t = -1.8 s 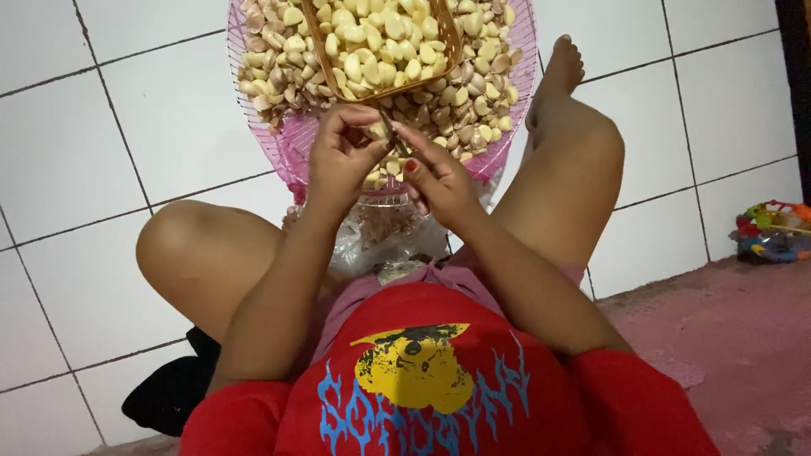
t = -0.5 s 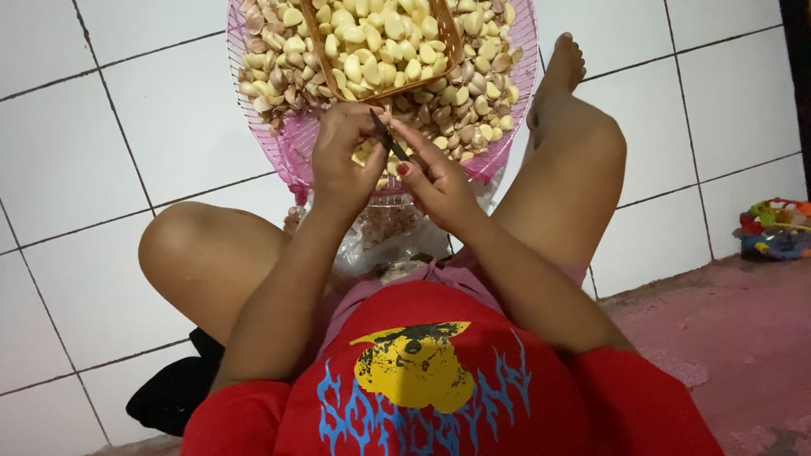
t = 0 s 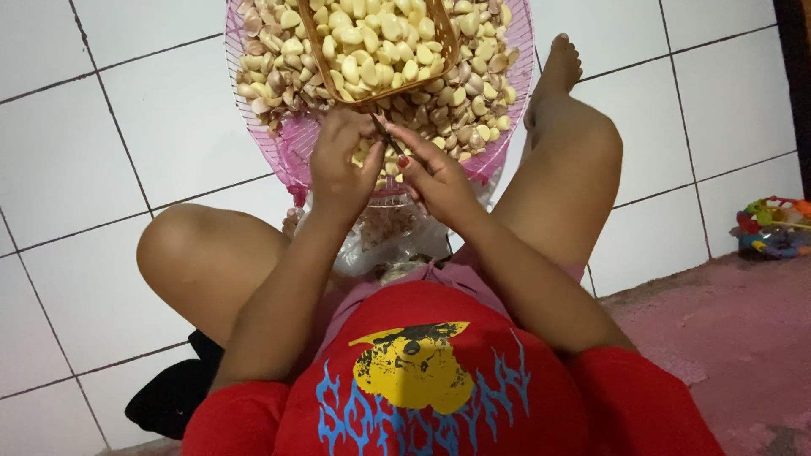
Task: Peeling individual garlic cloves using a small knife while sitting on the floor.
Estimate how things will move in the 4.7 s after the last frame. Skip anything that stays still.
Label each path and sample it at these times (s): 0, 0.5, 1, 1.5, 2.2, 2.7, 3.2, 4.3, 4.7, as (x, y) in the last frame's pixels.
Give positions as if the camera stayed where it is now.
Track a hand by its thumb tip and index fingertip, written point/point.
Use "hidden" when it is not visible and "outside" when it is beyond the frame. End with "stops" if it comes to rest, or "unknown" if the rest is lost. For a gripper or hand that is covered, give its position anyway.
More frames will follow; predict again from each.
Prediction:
small dark paring knife: (394, 147) (405, 153) (392, 156) (402, 155) (394, 158) (398, 152) (427, 130) (432, 131) (387, 217)
plump garlic clove: (380, 123) (361, 118) (371, 123) (383, 134) (377, 126) (377, 122) (380, 129) (376, 118) (320, 115)
left hand: (375, 138)/(375, 130) (361, 133)/(354, 110) (362, 138)/(366, 130) (380, 142)/(375, 133) (371, 146)/(371, 117) (381, 151)/(385, 124) (384, 150)/(375, 124) (369, 138)/(377, 114) (327, 121)/(316, 120)
right hand: (402, 154)/(387, 119) (415, 150)/(404, 118) (398, 169)/(387, 128) (409, 157)/(398, 134) (401, 169)/(396, 120) (396, 166)/(391, 129) (435, 133)/(426, 108) (440, 141)/(429, 102) (389, 219)/(361, 208)

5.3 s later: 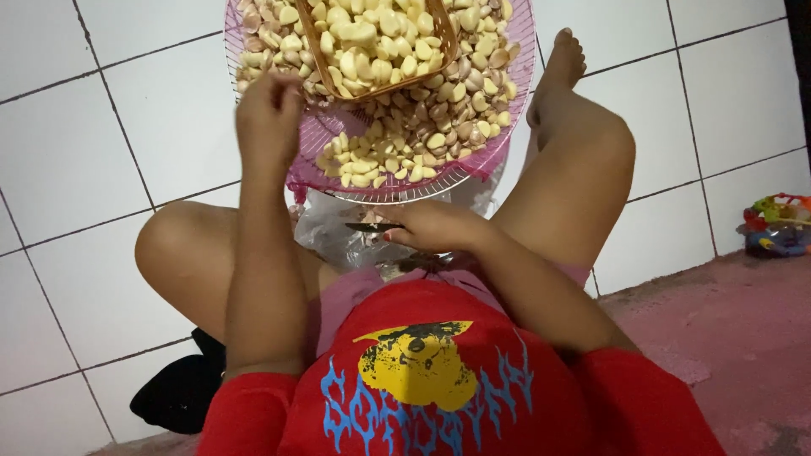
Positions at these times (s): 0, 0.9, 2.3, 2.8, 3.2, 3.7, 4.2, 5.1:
small dark paring knife: (393, 227) (403, 222) (398, 230) (421, 199) (421, 148) (391, 161) (392, 158) (409, 130)
left hand: (292, 88)/(302, 84) (338, 154)/(340, 141) (350, 141)/(341, 113) (377, 135)/(374, 127) (387, 161)/(382, 154) (372, 143)/(371, 149) (375, 145)/(368, 154) (384, 152)/(396, 145)
right hand: (388, 237)/(371, 214) (415, 230)/(388, 221) (402, 247)/(390, 230) (418, 209)/(406, 197) (429, 163)/(420, 124) (402, 175)/(390, 131) (396, 171)/(385, 132) (420, 150)/(416, 120)

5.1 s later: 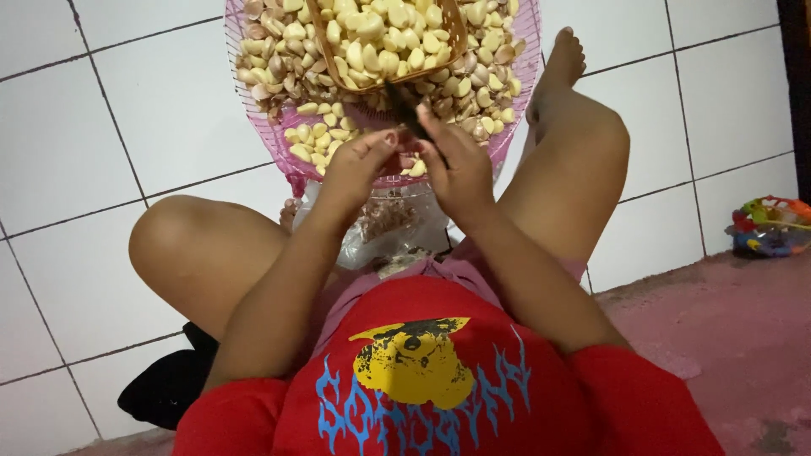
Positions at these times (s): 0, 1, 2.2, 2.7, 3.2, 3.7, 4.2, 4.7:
small dark paring knife: (416, 124) (422, 129) (414, 153) (425, 139) (425, 142) (429, 136) (438, 140) (421, 150)
slender garlic clove: (393, 137) (386, 125) (395, 118) (404, 117) (404, 122) (407, 121) (388, 111) (399, 141)
left hand: (389, 146)/(401, 140) (375, 132)/(387, 103) (395, 127)/(391, 127) (398, 125)/(386, 124) (401, 127)/(403, 115) (403, 120)/(409, 112) (385, 121)/(387, 112) (394, 133)/(398, 124)
right hand: (426, 145)/(423, 115) (434, 140)/(433, 103) (418, 156)/(409, 115) (434, 145)/(424, 112) (433, 151)/(420, 119) (440, 147)/(429, 116) (449, 143)/(437, 109) (433, 162)/(416, 128)

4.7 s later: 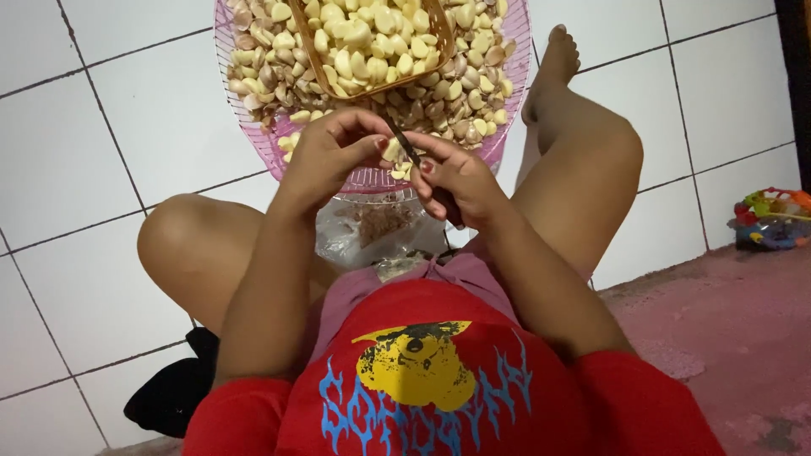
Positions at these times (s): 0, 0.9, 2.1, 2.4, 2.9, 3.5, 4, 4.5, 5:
small dark paring knife: (413, 156) (415, 152) (377, 228) (409, 180) (453, 127) (460, 105) (448, 119) (403, 232) hidden
left hand: (385, 140)/(388, 131) (393, 140)/(391, 131) (289, 56)/(299, 36) outside outside/(322, 12) (349, 108)/(362, 131) (361, 227)/(361, 230) (339, 224)/(334, 210) (355, 207)/(348, 209)
right hand: (425, 167)/(407, 134) (425, 164)/(409, 133) (390, 238)/(358, 223) (411, 177)/(394, 149) (462, 143)/(458, 103) (466, 127)/(466, 83) (453, 131)/(450, 87) (419, 270)/(420, 257) (444, 225)/(454, 224)

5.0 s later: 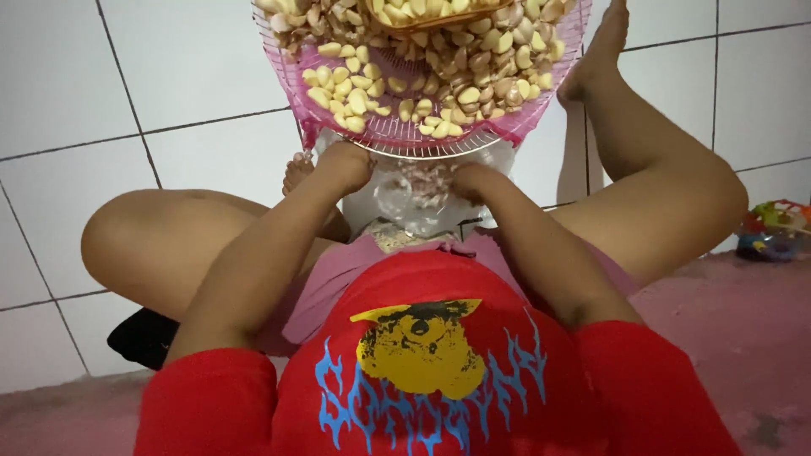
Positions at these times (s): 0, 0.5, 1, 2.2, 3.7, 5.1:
small dark paring knife: hidden hidden hidden (448, 209) hidden (512, 71)
clear plastic bag of garlic skins: (412, 194) (419, 195) (411, 197) (423, 189) stops
left hand: (368, 163)/(359, 165) (409, 208)/(407, 206) (402, 259)/(402, 253) (391, 225)/(381, 220) (406, 102)/(398, 114) (418, 195)/(436, 178)
right hand: (455, 195)/(465, 195) (429, 188)/(433, 169) (425, 196)/(432, 192) (475, 213)/(463, 213) (518, 105)/(512, 69) (523, 101)/(516, 67)

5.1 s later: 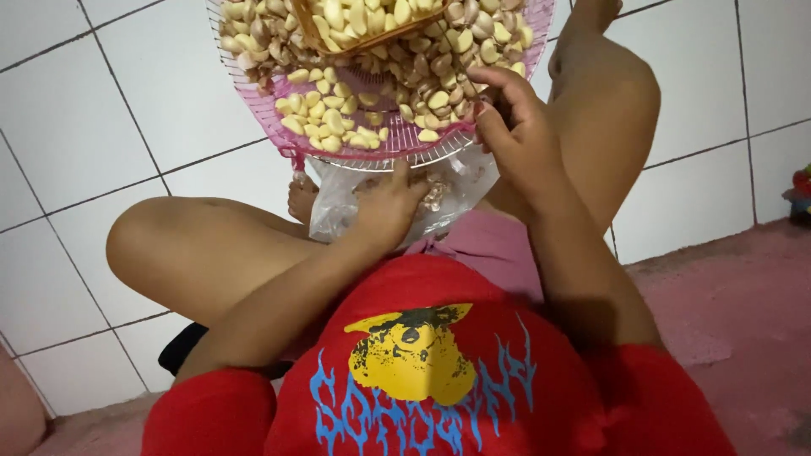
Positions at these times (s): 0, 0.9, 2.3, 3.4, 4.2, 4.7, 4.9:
small dark paring knife: (466, 79) (472, 82) (472, 80) (468, 74) (492, 77) (401, 166) (409, 169)
left hand: (410, 206)/(426, 187) (358, 154)/(361, 151) (278, 126)/(279, 126) (392, 200)/(389, 205) (383, 107)/(375, 99) (395, 158)/(400, 133) (392, 146)/(393, 128)
right hand: (483, 106)/(471, 73) (486, 109)/(473, 73) (486, 109)/(475, 77) (484, 107)/(473, 77) (500, 104)/(499, 61) (420, 184)/(413, 141) (422, 186)/(418, 135)

